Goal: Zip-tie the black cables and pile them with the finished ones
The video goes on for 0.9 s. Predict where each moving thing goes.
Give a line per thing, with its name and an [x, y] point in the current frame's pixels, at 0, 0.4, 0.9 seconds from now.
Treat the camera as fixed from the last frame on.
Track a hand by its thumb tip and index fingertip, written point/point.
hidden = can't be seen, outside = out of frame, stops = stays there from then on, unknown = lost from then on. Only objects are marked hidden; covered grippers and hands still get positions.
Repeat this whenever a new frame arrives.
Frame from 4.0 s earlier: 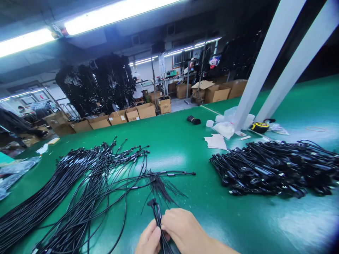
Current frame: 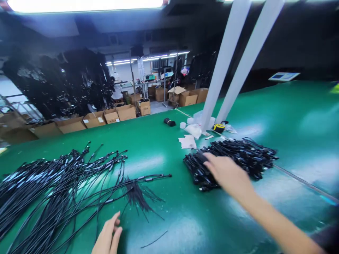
black cable: [106, 203] [106, 203] [74, 198]
right hand: [204, 166]/[203, 163] [171, 171]/[169, 169] [138, 158]/[138, 157]

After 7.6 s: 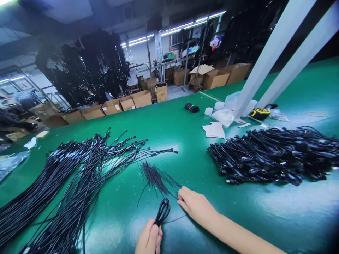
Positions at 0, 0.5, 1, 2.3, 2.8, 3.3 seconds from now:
black cable: [160, 217] [167, 219] [160, 217] [161, 208] [168, 208] [161, 223]
thin black zip tie: [174, 196] [169, 225] [155, 222] hidden hidden hidden
left hand: [156, 223]/[161, 234] [162, 223]/[166, 216] [156, 224]/[161, 211] [153, 197]/[164, 192] [163, 214]/[170, 228] unknown
right hand: [183, 201]/[182, 201] [179, 224]/[172, 227] [168, 228]/[166, 236] [163, 202]/[165, 215] [172, 213]/[178, 221] [164, 222]/[176, 233]

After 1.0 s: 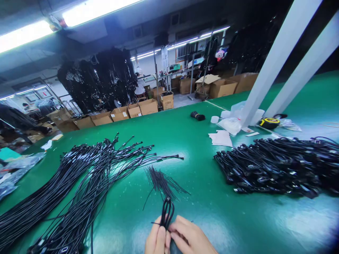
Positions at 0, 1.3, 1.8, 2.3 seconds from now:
black cable: [166, 220] [167, 211] [174, 210] [167, 223]
left hand: [162, 225]/[167, 216] [160, 198]/[170, 195] [169, 214]/[176, 230] unknown
right hand: [174, 231]/[172, 240] [169, 205]/[171, 218] [178, 215]/[184, 223] [171, 221]/[181, 234]

